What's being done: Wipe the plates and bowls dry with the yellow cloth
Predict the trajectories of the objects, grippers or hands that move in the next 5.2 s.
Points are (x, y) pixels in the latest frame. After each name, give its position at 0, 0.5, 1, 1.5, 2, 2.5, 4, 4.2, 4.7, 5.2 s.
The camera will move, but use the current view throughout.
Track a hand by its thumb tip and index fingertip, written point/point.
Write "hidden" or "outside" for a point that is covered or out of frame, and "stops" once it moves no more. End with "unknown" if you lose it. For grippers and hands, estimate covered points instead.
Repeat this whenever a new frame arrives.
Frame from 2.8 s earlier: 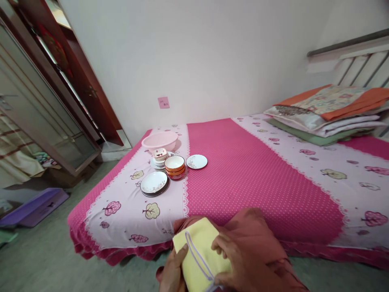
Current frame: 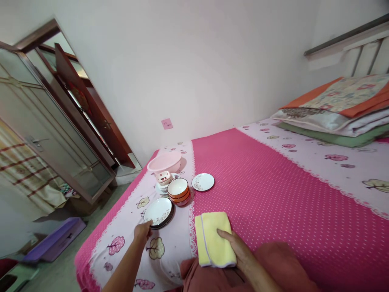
yellow cloth with purple trim: (214, 238) (214, 240) (244, 216) (243, 187) (227, 188) (208, 188) (214, 184) (226, 185) (235, 180) (222, 188)
white floral plate with dark rim: (157, 212) (145, 217) (193, 189) (212, 185) (204, 189) (208, 185) (214, 189) (208, 187) (210, 189) (214, 196)
left hand: (152, 217)/(150, 218) (136, 221)/(135, 222) (188, 198)/(186, 188) (204, 186)/(204, 181) (202, 192)/(204, 186) (201, 192)/(203, 185) (202, 189)/(209, 182) (198, 188)/(207, 182) (206, 190)/(204, 188) (217, 195)/(219, 192)
right hand: (216, 230)/(210, 230) (219, 238)/(214, 234) (248, 208)/(248, 204) (238, 184)/(242, 183) (228, 180)/(229, 177) (205, 193)/(198, 182) (214, 187)/(205, 181) (224, 188)/(216, 184) (232, 170)/(236, 168) (225, 189)/(218, 176)

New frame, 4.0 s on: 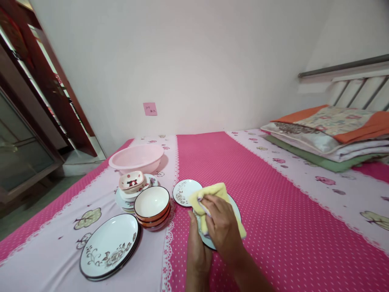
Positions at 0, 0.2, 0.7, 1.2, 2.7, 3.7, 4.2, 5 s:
yellow cloth with purple trim: (214, 208) (226, 207) (248, 206) (229, 219) hidden (208, 215) (219, 207) (245, 197)
white floral plate with dark rim: (216, 221) (206, 215) (208, 218) (226, 246) (198, 208) (190, 216) (204, 208) (220, 208)
left hand: (191, 210)/(203, 200) (186, 209)/(198, 198) (197, 212)/(192, 207) (219, 230)/(220, 220) (185, 209)/(181, 202) (170, 212)/(171, 208) (183, 207)/(185, 215) (208, 214)/(204, 217)
right hand: (212, 211)/(200, 200) (222, 211)/(212, 203) (248, 191)/(247, 186) (235, 222)/(222, 196) unknown

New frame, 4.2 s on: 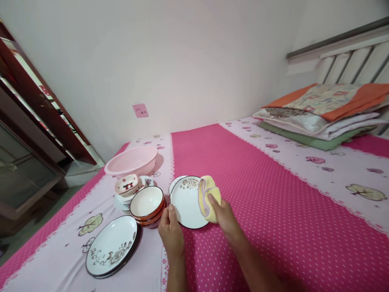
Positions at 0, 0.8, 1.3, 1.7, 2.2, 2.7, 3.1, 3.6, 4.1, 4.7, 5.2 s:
yellow cloth with purple trim: (209, 199) (234, 187) (237, 185) (236, 186) (232, 186) (233, 186) (238, 188) (209, 206) (214, 211) stops
white floral plate with dark rim: (191, 202) (207, 200) (189, 197) (187, 195) (185, 191) (182, 188) stops
left hand: (174, 204)/(178, 211) (200, 206)/(198, 210) (185, 206)/(183, 207) (182, 205)/(182, 206) (183, 203)/(183, 200) (183, 202)/(184, 199) (184, 203)/(188, 204) (195, 203)/(194, 198) (198, 205)/(200, 198) (197, 203)/(196, 194) (199, 203)/(199, 198)
right hand: (207, 194)/(203, 197) (235, 183)/(231, 185) (244, 180)/(236, 179) (243, 180)/(235, 179) (239, 181)/(232, 180) (241, 180)/(232, 178) (255, 179)/(239, 173) (226, 187)/(209, 196) (222, 198)/(216, 194) (219, 203)/(211, 198) (218, 205)/(212, 201)

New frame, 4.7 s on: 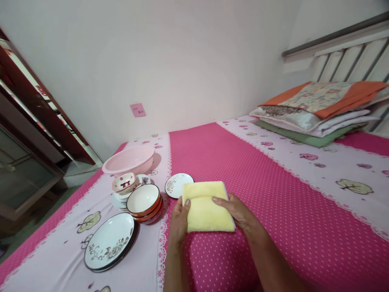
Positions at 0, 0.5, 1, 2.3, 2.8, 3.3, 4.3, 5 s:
yellow cloth with purple trim: (208, 206) (207, 206) (211, 214) (207, 211) (206, 211) (213, 218) (213, 183) (185, 216)
white floral plate with dark rim: (109, 241) (109, 241) (109, 241) (98, 252) (127, 245) (198, 191) (188, 204) (192, 203)
left hand: (191, 199)/(190, 191) (193, 199)/(194, 195) (198, 207)/(200, 210) (81, 263)/(82, 271) (101, 252)/(105, 232) (186, 196)/(186, 185) (164, 205)/(173, 193) (171, 204)/(185, 195)
right hand: (212, 199)/(205, 195) (211, 201)/(207, 198) (210, 204)/(213, 206) (209, 203)/(211, 201) (209, 202)/(211, 199) (208, 199)/(210, 199) (215, 189)/(217, 180) (193, 230)/(178, 220)

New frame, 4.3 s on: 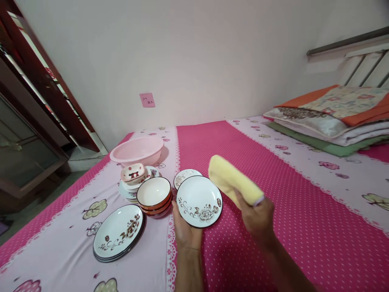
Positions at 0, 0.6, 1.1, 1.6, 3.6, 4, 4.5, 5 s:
yellow cloth with purple trim: (234, 182) (200, 214) (227, 199) (204, 204) (222, 218) (237, 205) (265, 188) (247, 199)
white floral plate with dark rim: (199, 201) (204, 201) (203, 205) hidden (205, 204) (211, 208) (220, 221) (230, 234)
left hand: (175, 199)/(185, 188) (183, 200)/(198, 192) (182, 201)/(196, 189) unknown
right hand: (237, 189)/(238, 179) (208, 230)/(192, 218) (228, 212)/(212, 202) (208, 222)/(193, 204) (229, 228)/(216, 229) (232, 195)/(227, 194) (266, 179)/(261, 178) (247, 208)/(234, 193)

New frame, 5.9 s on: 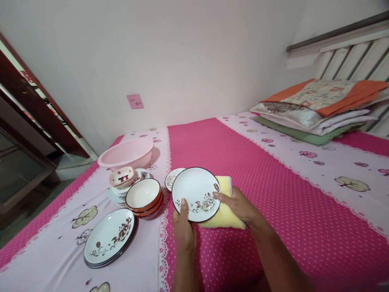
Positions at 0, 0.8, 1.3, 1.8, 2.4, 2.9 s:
yellow cloth with purple trim: (224, 206) (217, 195) (213, 205) (233, 203) (214, 210) (233, 204)
white floral plate with dark rim: (196, 195) (211, 230) (186, 201) (208, 225) (188, 202) (209, 223)
left hand: (183, 196)/(183, 190) (202, 206)/(203, 201) (169, 204)/(165, 202) (189, 200)/(191, 198) (168, 205)/(168, 200) (189, 198)/(193, 209)
right hand: (213, 194)/(209, 192) (213, 203)/(207, 199) (202, 194)/(199, 194) (219, 204)/(216, 203) (204, 201)/(199, 199) (220, 205)/(217, 202)

